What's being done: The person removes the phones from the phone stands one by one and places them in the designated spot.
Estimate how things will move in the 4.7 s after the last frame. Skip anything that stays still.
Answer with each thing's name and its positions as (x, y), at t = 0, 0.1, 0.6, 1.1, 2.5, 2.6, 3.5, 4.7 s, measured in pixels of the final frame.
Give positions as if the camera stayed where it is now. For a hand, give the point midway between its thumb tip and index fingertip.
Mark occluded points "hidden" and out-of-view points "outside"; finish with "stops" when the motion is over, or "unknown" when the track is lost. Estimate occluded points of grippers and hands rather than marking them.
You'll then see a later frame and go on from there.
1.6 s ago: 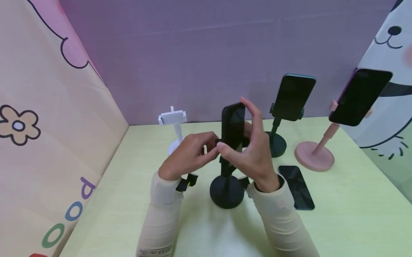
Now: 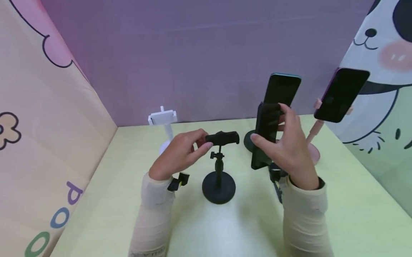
black phone: (265, 134) (267, 136) (257, 170) (256, 184) (265, 187) stops
black phone stand: (219, 168) (219, 168) (219, 167) (218, 167) (217, 162) (216, 159) (207, 138) (203, 133)
left hand: (212, 146) (211, 146) (212, 146) (212, 146) (210, 141) (209, 137) (198, 112) (193, 108)
right hand: (267, 119) (267, 123) (252, 156) (251, 171) (256, 176) stops

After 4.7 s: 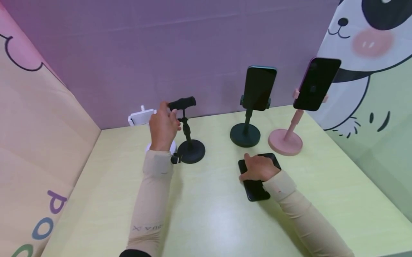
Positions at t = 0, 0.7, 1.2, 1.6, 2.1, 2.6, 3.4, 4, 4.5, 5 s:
blue phone: (259, 89) (259, 89) (259, 89) (259, 89) (259, 89) (261, 88) (260, 89) (253, 91) (237, 99) (227, 104)
dark green phone stand: (248, 119) (248, 119) (248, 119) (248, 119) (248, 119) (248, 121) (248, 121) (241, 122) (230, 129) (222, 139)
left hand: (174, 106) (176, 104) (201, 107) (221, 106) (242, 99) (247, 98) (246, 99) (240, 98) (230, 109) (222, 118)
right hand: (244, 169) (244, 167) (249, 137) (260, 117) (268, 103) (264, 101) (261, 103) (260, 104) (246, 111) (236, 118)

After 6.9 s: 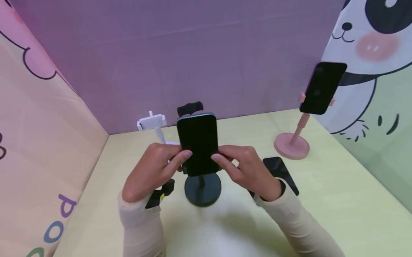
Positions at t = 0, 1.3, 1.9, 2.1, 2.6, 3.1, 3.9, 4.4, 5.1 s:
blue phone: (199, 144) (199, 142) (194, 143) (194, 144) (194, 143) (194, 143) (197, 143) (202, 144) (209, 150)
right hand: (212, 159) (203, 138) (191, 138) (191, 137) (191, 135) (192, 134) (196, 133) (200, 134) (209, 134)

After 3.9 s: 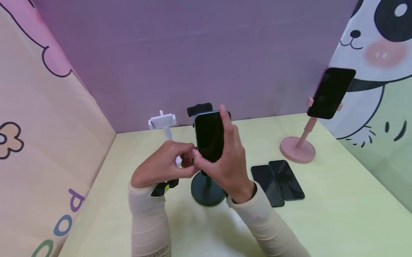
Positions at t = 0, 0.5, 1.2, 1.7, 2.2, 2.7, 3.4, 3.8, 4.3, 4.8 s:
blue phone: (210, 141) (215, 143) (222, 149) (221, 144) (247, 142) (239, 142) (236, 179) (243, 188) (246, 188) (252, 187)
dark green phone stand: (207, 182) (207, 181) (206, 174) (206, 173) (202, 173) (183, 170) (163, 168) stops
left hand: (196, 165) (198, 166) (199, 165) (204, 163) (192, 164) (171, 158) (145, 156) (145, 158) (145, 157) (145, 154)
right hand: (209, 132) (213, 133) (222, 133) (219, 139) (251, 123) (238, 123) (228, 165) (235, 175) (238, 176) (243, 175)

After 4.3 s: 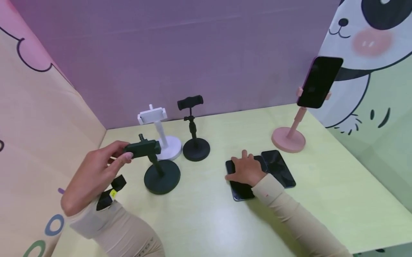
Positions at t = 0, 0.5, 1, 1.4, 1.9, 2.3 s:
pink phone stand: (297, 119) (297, 119) (297, 119) (297, 119) (297, 119) (322, 111)
left hand: (135, 153) (135, 150) (185, 146) (258, 128) (296, 93) (305, 89)
right hand: (230, 169) (236, 167) (236, 152) (283, 100) (333, 92) (329, 95)

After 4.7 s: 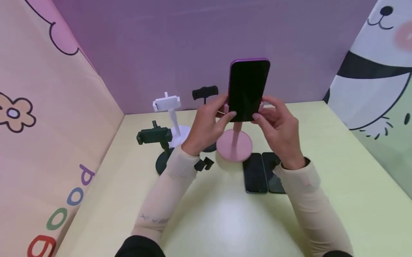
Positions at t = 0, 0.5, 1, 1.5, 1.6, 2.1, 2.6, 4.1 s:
purple phone: (247, 90) (222, 114) (216, 122) (217, 123) (217, 123) (213, 124) (214, 124) (220, 133)
pink phone stand: (237, 128) (218, 151) (212, 160) (212, 161) (211, 162) (210, 162) stops
left hand: (237, 105) (215, 129) (208, 136) (207, 135) (206, 137) (200, 139) (197, 140) (200, 143)
right hand: (257, 107) (236, 130) (229, 137) (228, 133) (226, 126) (211, 112) (212, 112) (218, 119)

